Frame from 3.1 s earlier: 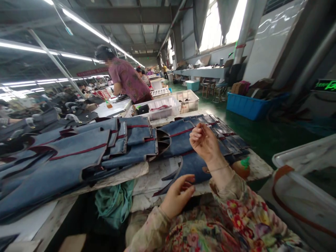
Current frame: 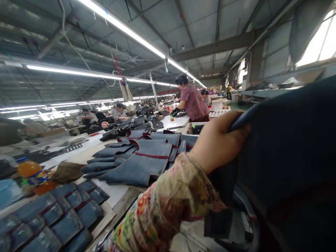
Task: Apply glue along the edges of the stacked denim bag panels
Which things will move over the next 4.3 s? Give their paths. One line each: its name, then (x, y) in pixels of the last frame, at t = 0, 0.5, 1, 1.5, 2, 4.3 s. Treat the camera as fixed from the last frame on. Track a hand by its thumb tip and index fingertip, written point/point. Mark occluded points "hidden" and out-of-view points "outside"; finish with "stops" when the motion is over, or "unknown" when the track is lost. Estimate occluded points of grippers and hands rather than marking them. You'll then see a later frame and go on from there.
blue denim panel with red stripe: (289, 168) (215, 143) (138, 134) (145, 137) (151, 145) (138, 150)
left hand: (249, 128)/(255, 127) (171, 91)/(172, 94) (126, 87)/(128, 87) (144, 114)/(147, 112) (155, 144)/(156, 142) (146, 103)/(149, 105)

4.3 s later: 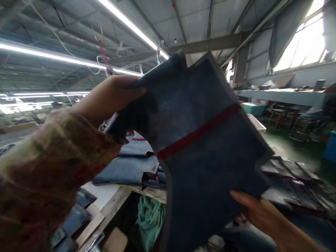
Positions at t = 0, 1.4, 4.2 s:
blue denim panel with red stripe: (202, 143) (138, 142) hidden
left hand: (143, 89)/(145, 93) (158, 146)/(158, 143) (111, 81)/(110, 81)
right hand: (230, 191)/(219, 201) (217, 244)/(208, 226) (130, 135)/(129, 137)

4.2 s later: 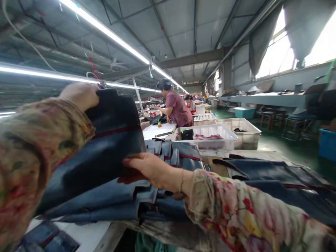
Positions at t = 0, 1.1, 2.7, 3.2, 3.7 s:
blue denim panel with red stripe: (102, 147) (130, 152) (131, 150) (131, 156) (149, 157)
blue denim panel with red stripe: hidden hidden (310, 227) (310, 227) (316, 240)
left hand: (99, 98)/(98, 98) (141, 148)/(143, 145) (118, 157)/(117, 156) (127, 175)/(131, 168) outside
right hand: (122, 164)/(121, 167) (177, 178)/(173, 177) unknown

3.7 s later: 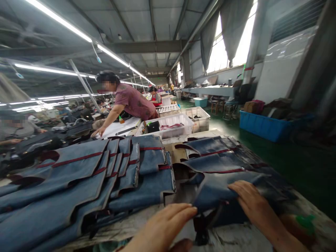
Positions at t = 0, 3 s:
blue denim panel with red stripe: (226, 183) (37, 192)
left hand: (190, 249)/(196, 211) (79, 189)/(87, 181)

